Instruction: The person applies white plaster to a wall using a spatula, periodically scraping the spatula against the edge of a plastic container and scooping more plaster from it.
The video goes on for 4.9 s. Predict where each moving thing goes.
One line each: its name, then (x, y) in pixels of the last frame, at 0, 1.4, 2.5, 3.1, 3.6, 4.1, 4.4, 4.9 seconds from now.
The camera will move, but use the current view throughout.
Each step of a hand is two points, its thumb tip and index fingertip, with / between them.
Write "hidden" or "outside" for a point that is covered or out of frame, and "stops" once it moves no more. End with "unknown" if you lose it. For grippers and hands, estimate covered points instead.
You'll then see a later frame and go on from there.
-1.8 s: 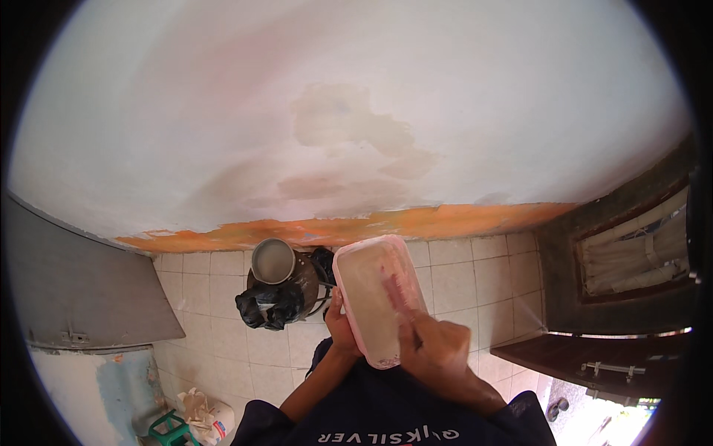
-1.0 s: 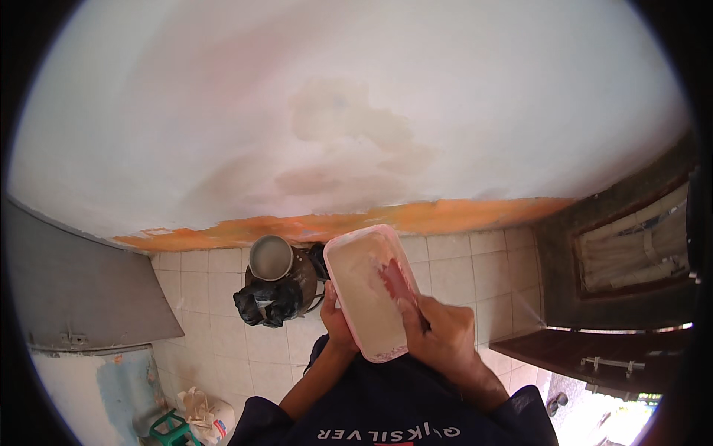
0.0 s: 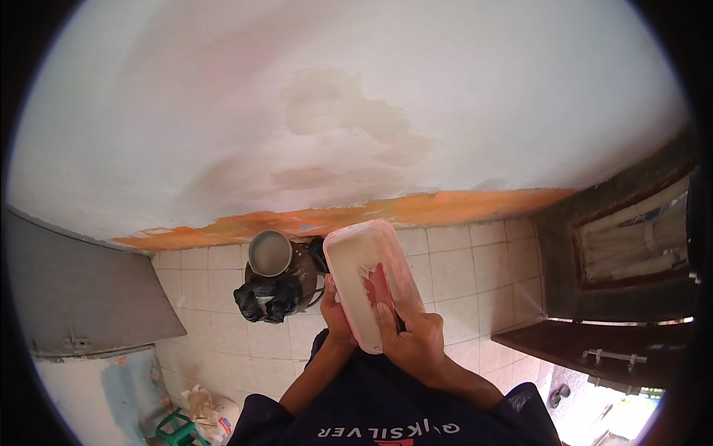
pink plastic plaster container: (370, 285) (406, 281) (483, 236) (499, 217) (511, 228) (488, 232) (463, 234) (420, 249)
red plastic spatula: (375, 287) (446, 270) (550, 224) (571, 184) (558, 189) (533, 213) (516, 219) (477, 209)
left hand: (325, 276)/(355, 259) (361, 265)/(391, 249) (452, 215)/(475, 208) (467, 199)/(489, 189) (483, 219)/(498, 204) (462, 222)/(477, 210) (436, 228)/(453, 216) (395, 252)/(406, 236)
right hand: (383, 309)/(390, 315) (464, 273)/(467, 279) (563, 230)/(565, 240) (587, 184)/(584, 193) (575, 183)/(571, 190) (544, 231)/(535, 222) (520, 228)/(512, 223) (474, 213)/(474, 207)

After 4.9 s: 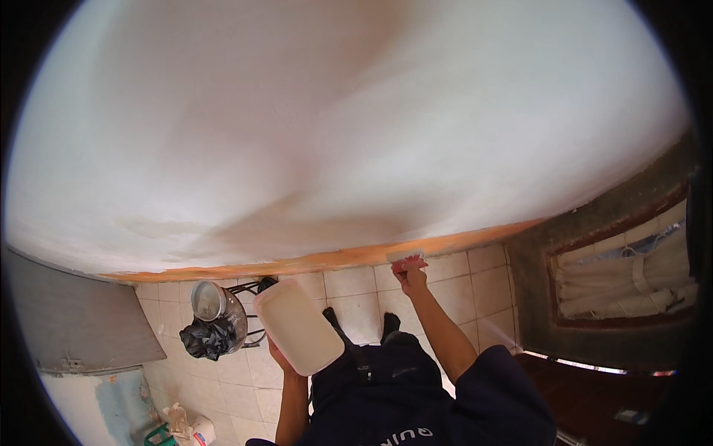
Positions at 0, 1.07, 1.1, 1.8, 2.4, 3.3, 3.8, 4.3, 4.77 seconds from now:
pink plastic plaster container: (299, 327) (298, 340) (296, 342) (293, 344) (284, 349) (280, 346) stops
red plastic spatula: (407, 262) (411, 266) (408, 262) (410, 272) (403, 245) (414, 235) (418, 272) (406, 235) (407, 277)
left hand: (270, 330)/(284, 314) (269, 343)/(281, 327) (268, 344)/(280, 328) (268, 347)/(278, 330) (259, 353)/(269, 337) (257, 351)/(266, 335) (258, 351)/(269, 334) (254, 357)/(264, 338) (253, 357)/(264, 338)
right hand: (402, 266)/(403, 259) (404, 266)/(405, 262) (402, 263)/(403, 259) (409, 280)/(408, 274) (398, 246)/(398, 241) (413, 233)/(411, 230) (416, 271)/(412, 270) (406, 234)/(400, 233) (401, 280)/(402, 276)

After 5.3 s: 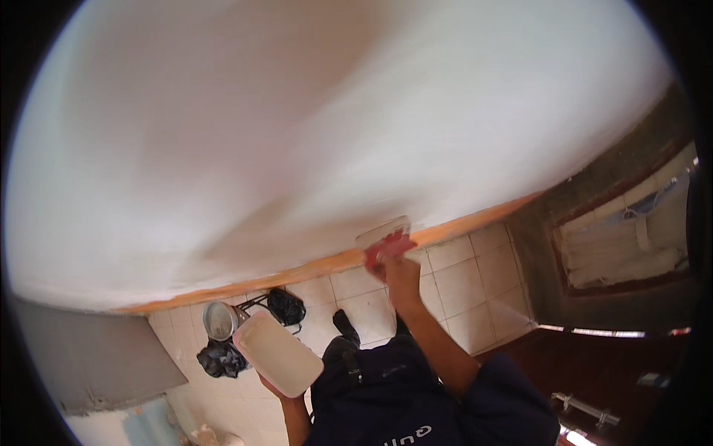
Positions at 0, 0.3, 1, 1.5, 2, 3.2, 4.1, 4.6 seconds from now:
pink plastic plaster container: (277, 353) (267, 348) (270, 347) (257, 347) (252, 348) (244, 348) (238, 356) (238, 354)
red plastic spatula: (387, 243) (398, 284) (376, 236) (393, 268) (389, 227) (345, 262) (382, 238) (306, 272)
left hand: (256, 364)/(270, 341) (251, 347)/(277, 330) (249, 344)/(281, 326) (247, 346)/(276, 334) (239, 344)/(264, 331) (243, 343)/(266, 332) (235, 355)/(257, 342) (234, 349)/(256, 338)
right hand: (381, 253)/(375, 255) (391, 291)/(389, 292) (364, 239)/(362, 250) (386, 271)/(396, 265) (375, 234)/(378, 234) (343, 296)/(352, 275) (373, 243)/(373, 244) (298, 289)/(303, 278)

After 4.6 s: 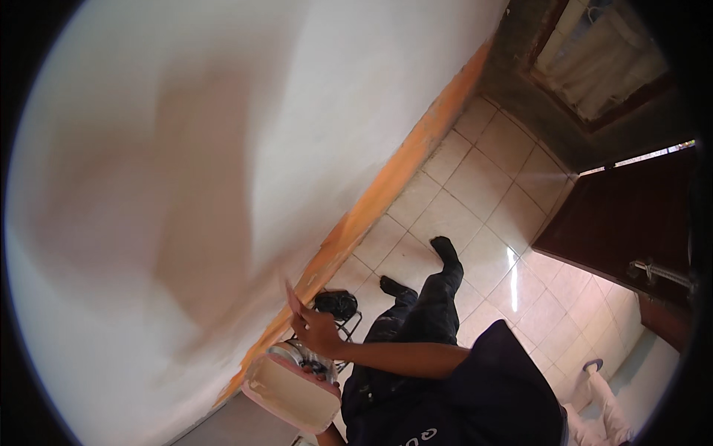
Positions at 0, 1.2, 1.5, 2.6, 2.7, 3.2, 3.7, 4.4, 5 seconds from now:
pink plastic plaster container: (291, 394) (288, 398) (286, 395) (329, 322) (338, 312) (334, 327) (323, 329) (306, 339) (304, 350)
red plastic spatula: (292, 293) (386, 223) (363, 189) (355, 296) (361, 295) (259, 327) (264, 293) (349, 345) (362, 350)
left hand: (286, 391)/(298, 371) (282, 391)/(294, 371) (278, 387)/(291, 368) (290, 332)/(304, 299) (295, 325)/(307, 292) (290, 343)/(301, 307) (279, 341)/(291, 304) (270, 343)/(282, 314) (270, 351)/(289, 323)
right hand: (294, 315)/(294, 301) (377, 233)/(379, 228) (353, 205)/(356, 206) (400, 317)/(388, 309) (404, 304)/(394, 294) (250, 300)/(233, 281) (248, 258)/(222, 259) (319, 318)/(333, 314) (336, 317)/(347, 317)

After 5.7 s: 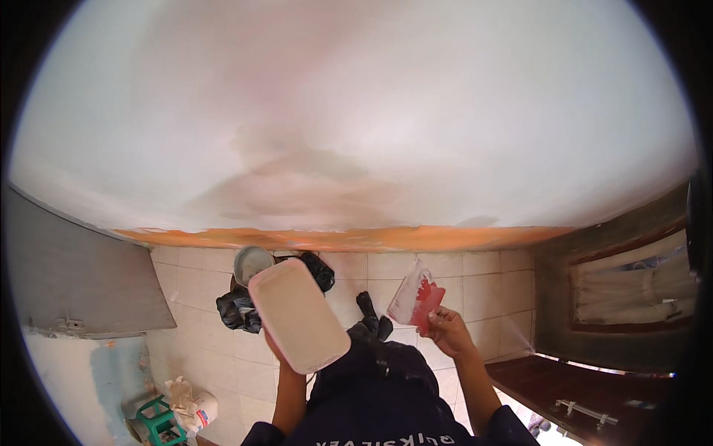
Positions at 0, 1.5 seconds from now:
pink plastic plaster container: (299, 314) (227, 340)
red plastic spatula: (416, 299) (391, 242)
left hand: (266, 316)/(289, 294) (204, 344)/(224, 326)
right hand: (431, 314)/(425, 312) (382, 244)/(380, 248)

